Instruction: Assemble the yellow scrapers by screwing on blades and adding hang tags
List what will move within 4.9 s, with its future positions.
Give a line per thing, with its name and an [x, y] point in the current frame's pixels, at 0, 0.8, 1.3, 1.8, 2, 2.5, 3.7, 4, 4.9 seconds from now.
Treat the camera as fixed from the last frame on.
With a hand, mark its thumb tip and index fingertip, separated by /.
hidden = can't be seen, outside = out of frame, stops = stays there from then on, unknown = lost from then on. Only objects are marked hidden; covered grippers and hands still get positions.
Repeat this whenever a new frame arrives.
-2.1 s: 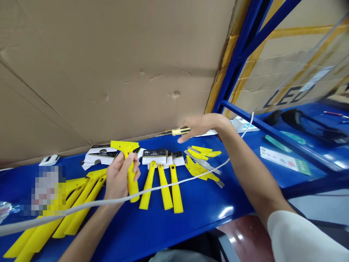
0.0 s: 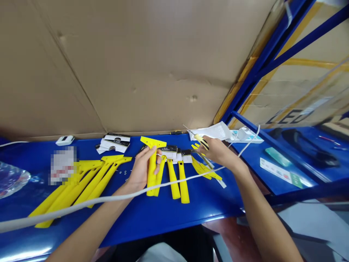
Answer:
yellow and black screwdriver: [197, 137] [184, 126] [170, 120] [187, 138] [186, 136] [178, 118] [158, 117] [154, 122] [157, 119]
steel scraper blade: [206, 160] [169, 141] [158, 145] [155, 144] [156, 144] [149, 141] [151, 145] [151, 144] [152, 140]
yellow blade clamp plate: hidden hidden [198, 149] [198, 149] [198, 148] [175, 139] [155, 134] [152, 139] [152, 142]
left hand: [160, 146]/[158, 151] [166, 150]/[165, 155] [161, 145]/[160, 153] [161, 145]/[156, 153] [161, 146]/[157, 153] [154, 141]/[153, 150] [156, 143]/[156, 149] [153, 143]/[154, 146] [155, 144]/[157, 150]
right hand: [199, 149]/[201, 146] [177, 140]/[180, 141] [170, 136]/[175, 136] [199, 149]/[196, 142] [199, 148]/[196, 143] [181, 135]/[180, 131] [157, 136]/[161, 134] [155, 141]/[157, 138] [157, 139]/[160, 136]

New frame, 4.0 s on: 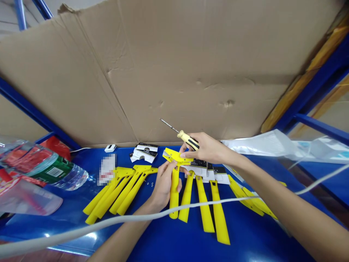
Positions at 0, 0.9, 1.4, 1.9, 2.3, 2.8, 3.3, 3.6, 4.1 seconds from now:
yellow blade clamp plate: [178, 156] [178, 160] [181, 161] [182, 161] [181, 161] [183, 162] stops
left hand: [180, 158]/[181, 160] [182, 159]/[185, 165] [184, 161]/[186, 164] [183, 160]/[188, 166] [184, 160]/[186, 164] [186, 161]/[186, 167] [188, 161]/[187, 165] [186, 161]/[187, 162] [184, 161]/[187, 161]
right hand: [182, 155]/[184, 152] [184, 154]/[187, 150] [184, 152]/[189, 148] [186, 155]/[191, 150] [186, 157]/[190, 153] [187, 159]/[192, 156] [187, 160]/[192, 154] [189, 158]/[192, 152] [187, 157]/[194, 151]

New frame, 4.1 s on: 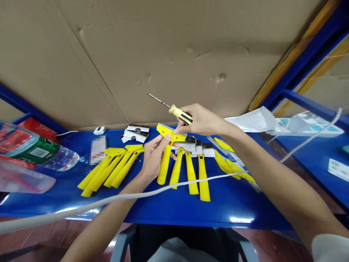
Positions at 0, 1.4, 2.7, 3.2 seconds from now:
yellow and black screwdriver: [173, 109] [154, 164] [170, 110] [170, 112]
yellow scraper body: [166, 153] [135, 134] [159, 149] [159, 150]
steel scraper blade: [171, 129] [128, 112] [162, 125] [163, 125]
yellow blade clamp plate: [171, 134] [128, 116] [162, 130] [162, 130]
left hand: [172, 135]/[176, 136] [132, 115]/[135, 118] [165, 130]/[166, 132] [166, 131]/[167, 133]
right hand: [175, 132]/[182, 126] [164, 168]/[167, 166] [169, 128]/[171, 125] [167, 134]/[175, 127]

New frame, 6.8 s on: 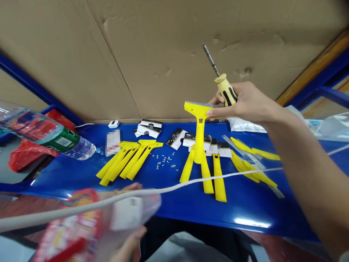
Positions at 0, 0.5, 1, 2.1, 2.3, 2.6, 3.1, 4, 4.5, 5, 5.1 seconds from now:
yellow and black screwdriver: hidden [203, 94] [182, 121] [184, 118] [188, 112] [190, 113] [187, 120] [196, 103] [212, 83] stops
yellow scraper body: hidden [190, 142] [184, 164] [188, 161] [188, 155] [190, 156] [194, 164] [185, 148] [186, 114] [182, 113] [182, 115]
steel scraper blade: hidden [187, 116] [176, 140] [183, 135] [184, 130] [185, 130] [185, 127] [185, 120] [191, 102] stops
yellow blade clamp plate: hidden [187, 122] [176, 144] [182, 141] [183, 135] [184, 136] [185, 143] [184, 125] [189, 107] stops

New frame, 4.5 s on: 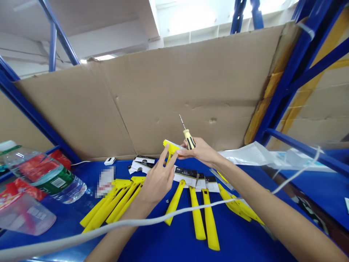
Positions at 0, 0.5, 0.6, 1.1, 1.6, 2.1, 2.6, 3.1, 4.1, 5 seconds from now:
yellow and black screwdriver: [187, 132] [187, 131] [185, 132] [179, 139] [171, 188] [171, 185] [159, 209] [170, 171] [177, 151] [178, 146]
yellow scraper body: [171, 154] [168, 153] [168, 154] [163, 161] [134, 162] [140, 165] [142, 164] [150, 170] [158, 180] [159, 182]
steel scraper blade: [174, 144] [174, 144] [174, 146] [169, 151] [137, 137] [146, 141] [147, 142] [157, 148] [166, 154] [169, 156]
yellow blade clamp plate: [173, 148] [173, 148] [173, 149] [168, 156] [137, 142] [145, 146] [146, 146] [157, 152] [166, 159] [168, 161]
yellow scraper with hang tag: [176, 200] [176, 200] [176, 200] [176, 200] [172, 203] [187, 204] stops
left hand: [172, 168]/[178, 152] [164, 167]/[176, 153] [162, 168]/[177, 155] [160, 172]/[172, 163] [138, 158]/[132, 145] [143, 163]/[139, 148] [144, 162]/[140, 145] [155, 164]/[152, 150] [163, 173]/[160, 158] [164, 174]/[163, 161]
right hand: [177, 156]/[187, 146] [175, 149]/[186, 145] [176, 153]/[185, 146] [169, 161]/[179, 153] [178, 202]/[179, 194] [177, 195]/[181, 191] [170, 211]/[167, 207] [169, 179]/[174, 178] [174, 160]/[176, 160] [173, 164]/[180, 161]

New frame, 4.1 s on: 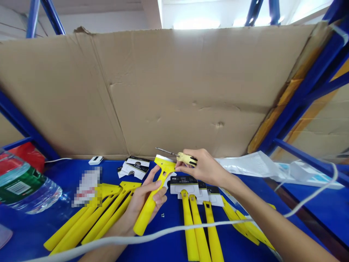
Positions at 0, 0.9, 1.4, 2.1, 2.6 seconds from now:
yellow and black screwdriver: [180, 156] [181, 150] [186, 140] [187, 155] [187, 156]
left hand: [162, 183]/[158, 163] [163, 184]/[161, 166] [155, 175]/[152, 161] stops
right hand: [176, 168]/[179, 167] [174, 172]/[181, 168] [191, 145]/[191, 145] [192, 155]/[192, 154] [192, 157]/[192, 155]

